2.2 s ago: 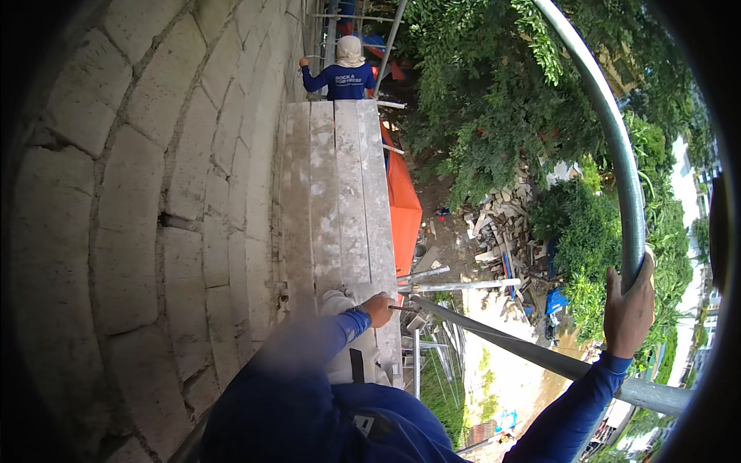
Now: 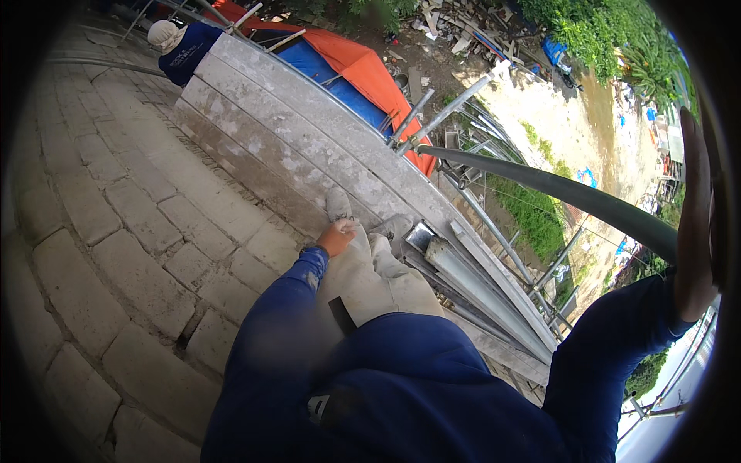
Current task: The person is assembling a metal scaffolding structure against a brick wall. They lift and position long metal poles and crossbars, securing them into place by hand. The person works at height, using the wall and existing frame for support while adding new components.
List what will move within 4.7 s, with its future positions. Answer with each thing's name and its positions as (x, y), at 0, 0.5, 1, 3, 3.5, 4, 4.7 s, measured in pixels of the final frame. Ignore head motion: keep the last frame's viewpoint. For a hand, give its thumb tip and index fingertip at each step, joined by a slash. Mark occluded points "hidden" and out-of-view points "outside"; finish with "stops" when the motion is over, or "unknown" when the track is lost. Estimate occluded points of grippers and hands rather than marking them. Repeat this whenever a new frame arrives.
small metal wrench: (351, 221) (399, 205) hidden (540, 287) (493, 242) (461, 215) (486, 280)
left hand: (354, 233)/(353, 225) (324, 218)/(325, 211) (330, 197)/(331, 192) (442, 87)/(448, 69) (479, 269)/(484, 251) (478, 253)/(476, 246) (501, 279)/(492, 282)

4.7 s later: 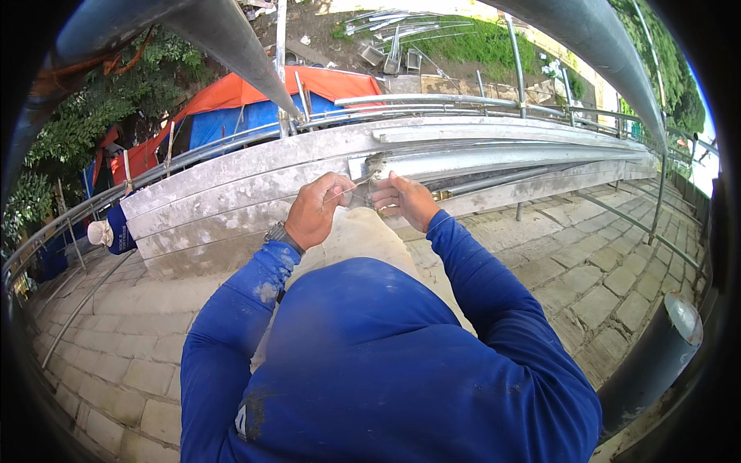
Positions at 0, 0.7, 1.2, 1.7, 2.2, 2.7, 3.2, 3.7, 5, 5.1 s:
small metal wrench: (354, 186) (344, 209) (369, 194) (350, 178) (328, 160) (348, 190) (411, 224) (423, 293) (411, 272) (405, 270)
left hand: (338, 183)/(346, 189) (330, 156)/(334, 176) (381, 198)/(374, 191) (358, 178)/(355, 179) (341, 153)/(338, 158) (334, 154)/(336, 163) (377, 215)/(374, 208) (324, 210)/(324, 205) (302, 198)/(300, 194) (301, 198)/(299, 194)
right hand: (392, 176)/(383, 186) (390, 161)/(377, 167) (385, 112)/(373, 117) (362, 116)/(357, 119) (344, 159)/(339, 152) (373, 188)/(374, 148) (418, 233)/(409, 224) (427, 297)/(418, 295) (417, 278)/(407, 273) (410, 275)/(402, 274)

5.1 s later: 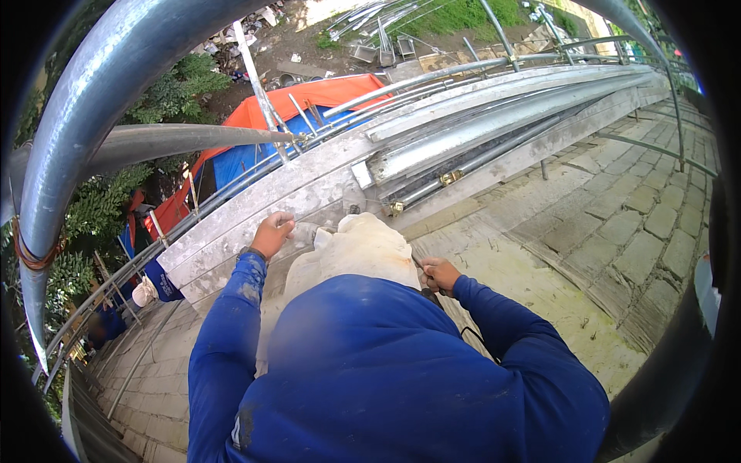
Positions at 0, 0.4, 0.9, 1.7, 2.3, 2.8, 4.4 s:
left hand: (292, 223)/(292, 219) (297, 225)/(295, 220) (292, 234)/(291, 232) (304, 235)/(302, 229) (297, 233)/(295, 227) (292, 232)/(291, 226) (220, 246)/(206, 229)
right hand: (425, 269)/(418, 268) (426, 256)/(420, 254) (423, 253)/(417, 240) (412, 249)/(406, 243) (422, 259)/(420, 251) (400, 240)/(403, 233) (364, 271)/(367, 270)

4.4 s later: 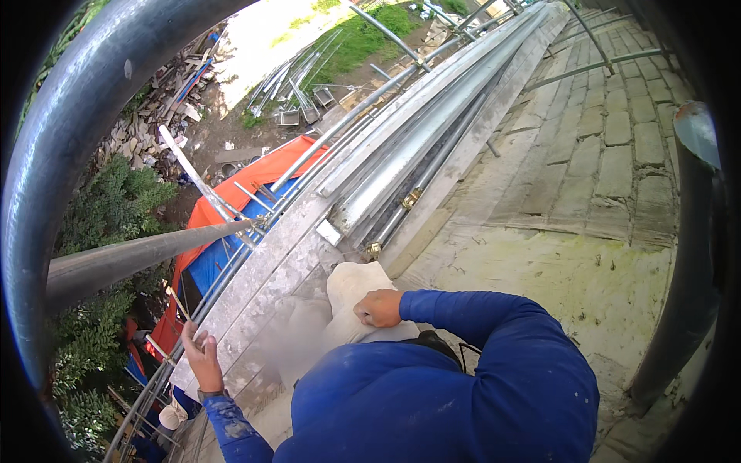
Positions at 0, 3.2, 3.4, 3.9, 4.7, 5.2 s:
long galvanized metal gutter channel: (428, 127) (373, 184) (367, 175) (348, 197) (331, 219) (329, 229)
left hand: (218, 348)/(199, 336) (90, 263)/(87, 245) (88, 265)/(87, 252) (105, 241)/(89, 228) (120, 239)/(98, 222) (263, 293)/(269, 289)
right hand: (366, 322)/(369, 320) (309, 280)/(319, 266) (306, 290)/(316, 274) (291, 313)/(301, 299) (287, 315)/(299, 294) (287, 301)/(302, 283)

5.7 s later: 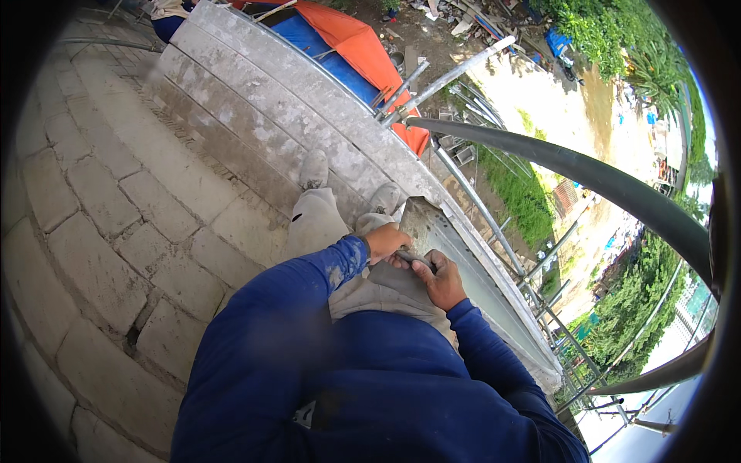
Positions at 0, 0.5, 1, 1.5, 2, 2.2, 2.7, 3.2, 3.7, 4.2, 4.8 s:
long galvanized metal gutter channel: (475, 284) (470, 284) (453, 260) (435, 243) (421, 242) (436, 256) (412, 242) (407, 230) (329, 157) (341, 170) (352, 201)
left hand: (411, 241)/(412, 244) (404, 245)/(401, 247) (385, 218)/(386, 223) (304, 151)/(324, 164) (403, 318)/(407, 303) (393, 244)/(398, 232) (374, 244)/(372, 242) (381, 237)/(376, 234) (267, 134)/(268, 120) (371, 230)/(373, 219) (351, 236)/(350, 236)
right hand: (415, 263)/(427, 268) (458, 306)/(469, 308) (453, 287)/(469, 298) (419, 262)/(442, 279) (406, 254)/(428, 269) (398, 250)/(420, 263) (432, 274)/(443, 274) (455, 298)/(469, 300) (389, 233)/(418, 248) (387, 235)/(413, 250) (444, 298)/(454, 300)

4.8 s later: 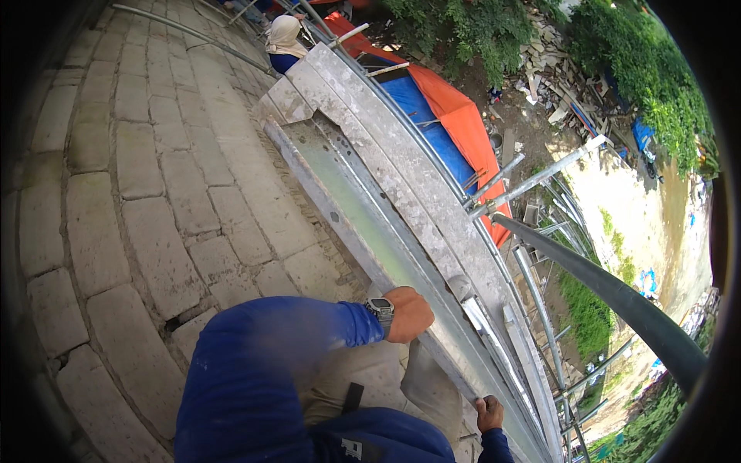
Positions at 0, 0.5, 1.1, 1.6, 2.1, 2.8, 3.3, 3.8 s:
long galvanized metal gutter channel: (423, 289) (407, 253) (453, 335) (471, 379) (428, 342) (363, 219) (364, 219) (378, 252)
left hand: (411, 324)/(410, 324) (403, 296)/(400, 288) (332, 234)/(346, 217) (395, 332)/(394, 319) (392, 349)/(388, 335) (325, 214)/(331, 191) (348, 246)/(361, 215) (417, 345)/(417, 340)
right hand: (475, 401)/(484, 405) (475, 388)/(485, 401) (433, 356)/(442, 370) (422, 364)/(430, 364) (462, 423)/(472, 429) (446, 366)/(463, 383) (438, 358)/(451, 375) (429, 362)/(442, 370)

